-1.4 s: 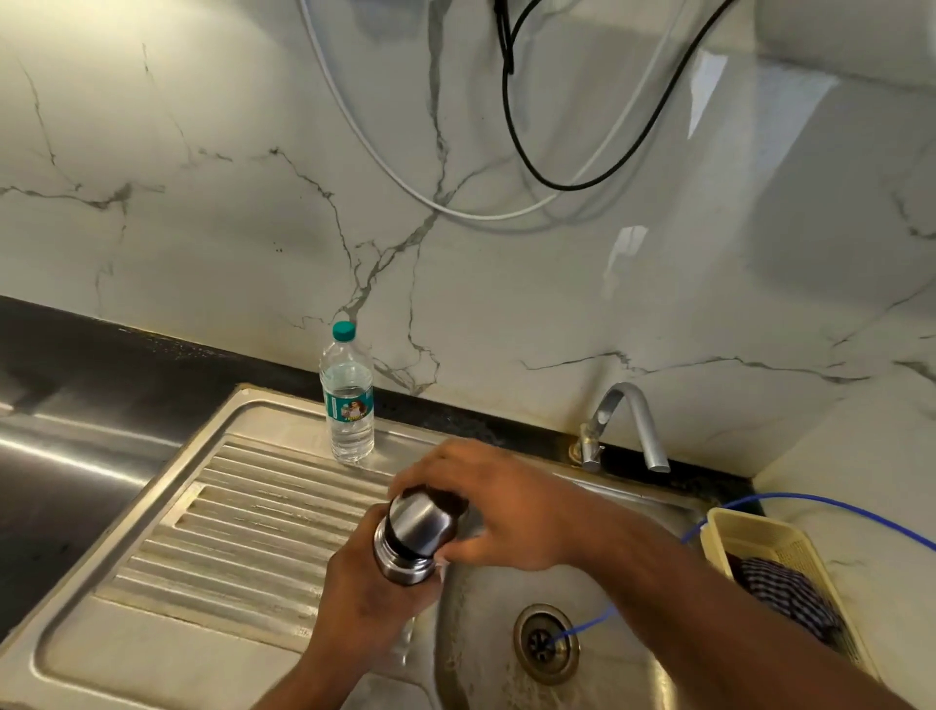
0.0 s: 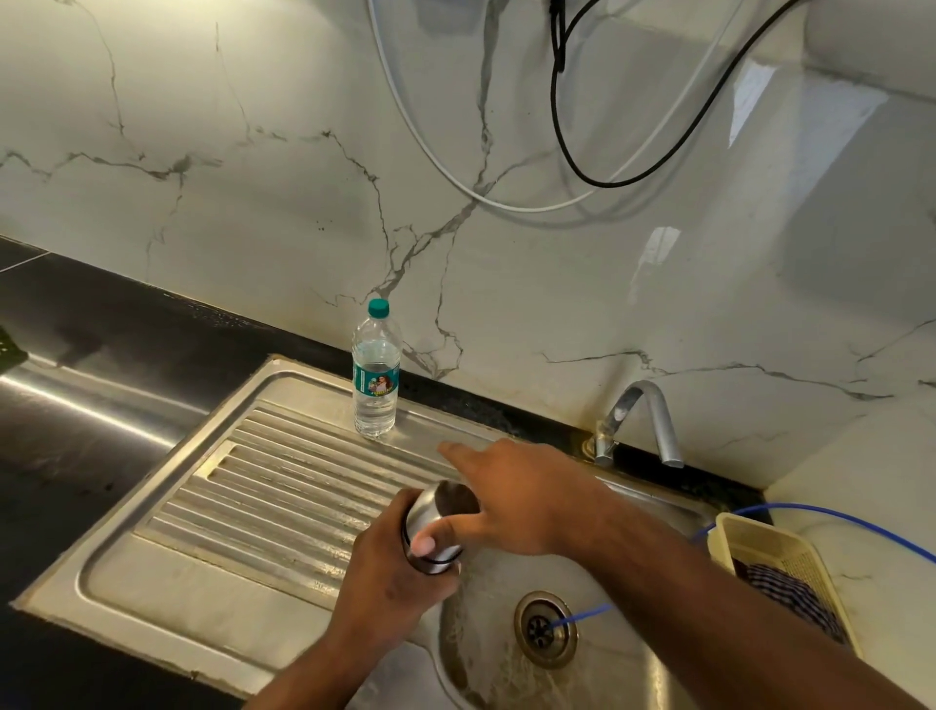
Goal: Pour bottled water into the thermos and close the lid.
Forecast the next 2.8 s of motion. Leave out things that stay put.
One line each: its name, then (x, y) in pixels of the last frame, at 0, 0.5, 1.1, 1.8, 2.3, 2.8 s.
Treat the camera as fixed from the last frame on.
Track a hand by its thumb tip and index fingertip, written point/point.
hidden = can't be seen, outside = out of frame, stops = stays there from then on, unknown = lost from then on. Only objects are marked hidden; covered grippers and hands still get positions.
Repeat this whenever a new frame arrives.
steel thermos body: (420, 583) (417, 576) (451, 576) (439, 500) (429, 416) (430, 413)
steel thermos lid: (440, 515) (436, 512) (459, 471) (447, 445) (432, 360) (434, 361)
left hand: (455, 575)/(445, 521) (447, 575)/(445, 513) (481, 550)/(487, 490) (476, 488)/(455, 441) (463, 391)/(433, 362) (467, 399)/(428, 362)
right hand: (423, 545)/(428, 437) (410, 549)/(422, 479) (419, 479)/(413, 421) (479, 447)/(482, 425) (482, 483)/(476, 483) (487, 484)/(481, 483)

